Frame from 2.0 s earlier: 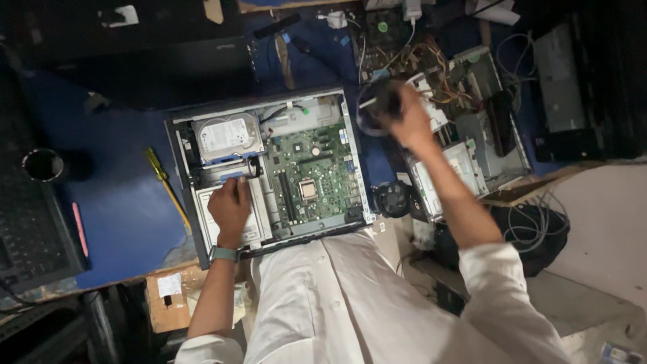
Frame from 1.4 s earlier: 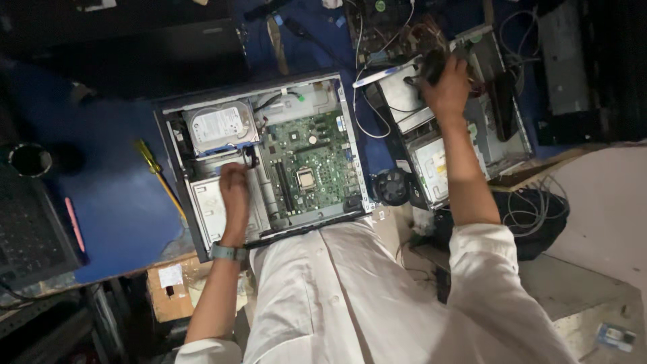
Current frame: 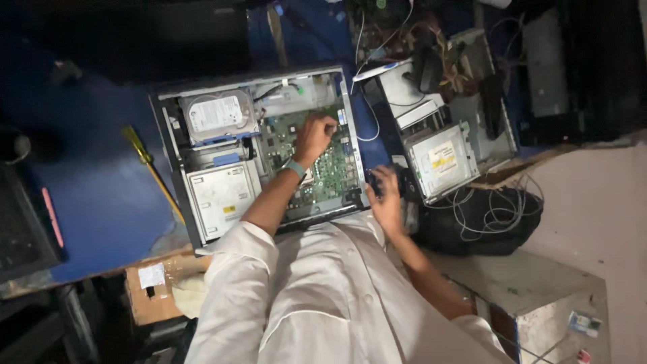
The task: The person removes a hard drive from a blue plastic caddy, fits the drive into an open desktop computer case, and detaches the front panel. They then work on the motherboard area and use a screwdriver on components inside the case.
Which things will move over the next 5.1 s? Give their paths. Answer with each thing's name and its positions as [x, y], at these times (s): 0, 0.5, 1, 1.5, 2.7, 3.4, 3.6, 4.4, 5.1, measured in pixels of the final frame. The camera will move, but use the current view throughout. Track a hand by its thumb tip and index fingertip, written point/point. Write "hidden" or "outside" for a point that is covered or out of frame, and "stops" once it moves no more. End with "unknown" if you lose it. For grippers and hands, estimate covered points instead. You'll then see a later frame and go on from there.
yellow-handled screwdriver: [152, 170] [152, 170] [152, 170] [152, 170] [152, 170] [152, 170] [145, 161] [349, 216] [355, 139]
left hand: [339, 121]/[342, 116] [337, 133]/[348, 127] [333, 141]/[337, 135] [332, 140]/[338, 127] [332, 137]/[335, 130] [158, 160]/[130, 158] [162, 163]/[148, 166] [320, 216]/[322, 204] [336, 149]/[351, 124]
right hand: [364, 181]/[371, 165] [347, 188]/[359, 168] [345, 195]/[355, 177] [343, 192]/[355, 173] [351, 195]/[361, 178] [337, 177]/[341, 159] [335, 178]/[340, 160] [367, 206]/[389, 179] [381, 149]/[393, 133]

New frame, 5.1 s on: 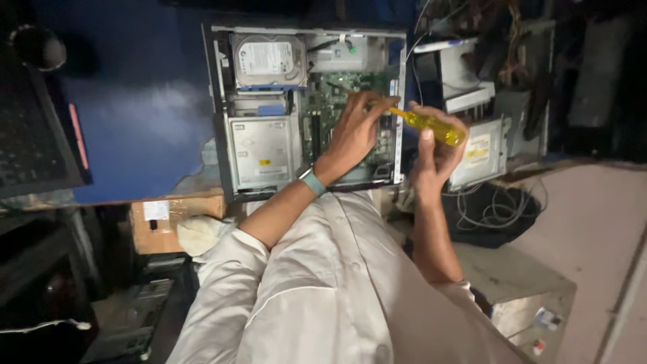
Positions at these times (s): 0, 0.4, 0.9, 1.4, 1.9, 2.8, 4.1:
yellow-handled screwdriver: [406, 115] [402, 94] [404, 91] [403, 88] [402, 89] [369, 64] [361, 34]
left hand: [372, 119]/[396, 97] [369, 114]/[390, 82] [373, 114]/[390, 81] [373, 109]/[390, 78] [373, 111]/[391, 79] [363, 83]/[366, 45] [371, 12]/[373, 6]
right hand: [427, 130]/[442, 116] [424, 105]/[435, 89] [426, 100]/[437, 85] [424, 97]/[435, 82] [422, 99]/[433, 84] [384, 75]/[399, 56] [351, 35]/[358, 23]

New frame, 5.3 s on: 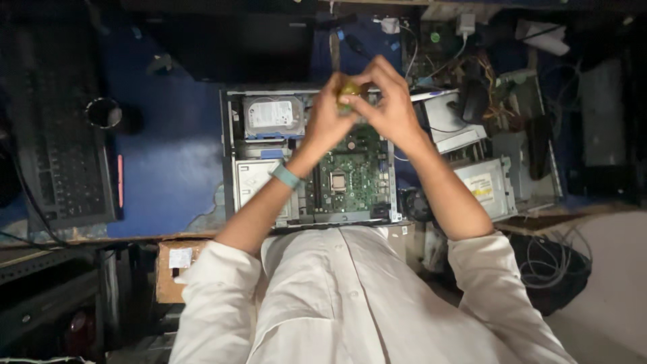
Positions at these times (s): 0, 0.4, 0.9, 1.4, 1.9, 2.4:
yellow-handled screwdriver: [347, 92] [339, 108] [344, 103] [337, 95] [344, 104] hidden
left hand: [363, 108]/[354, 91] [357, 119]/[350, 113] [363, 106]/[351, 105] [354, 104]/[343, 89] [361, 111]/[356, 99] [359, 112]/[356, 101]
right hand: [343, 99]/[354, 83] [345, 114]/[335, 92] [336, 113]/[340, 94] [337, 103]/[344, 83] [337, 112]/[324, 98] [307, 105]/[344, 104]

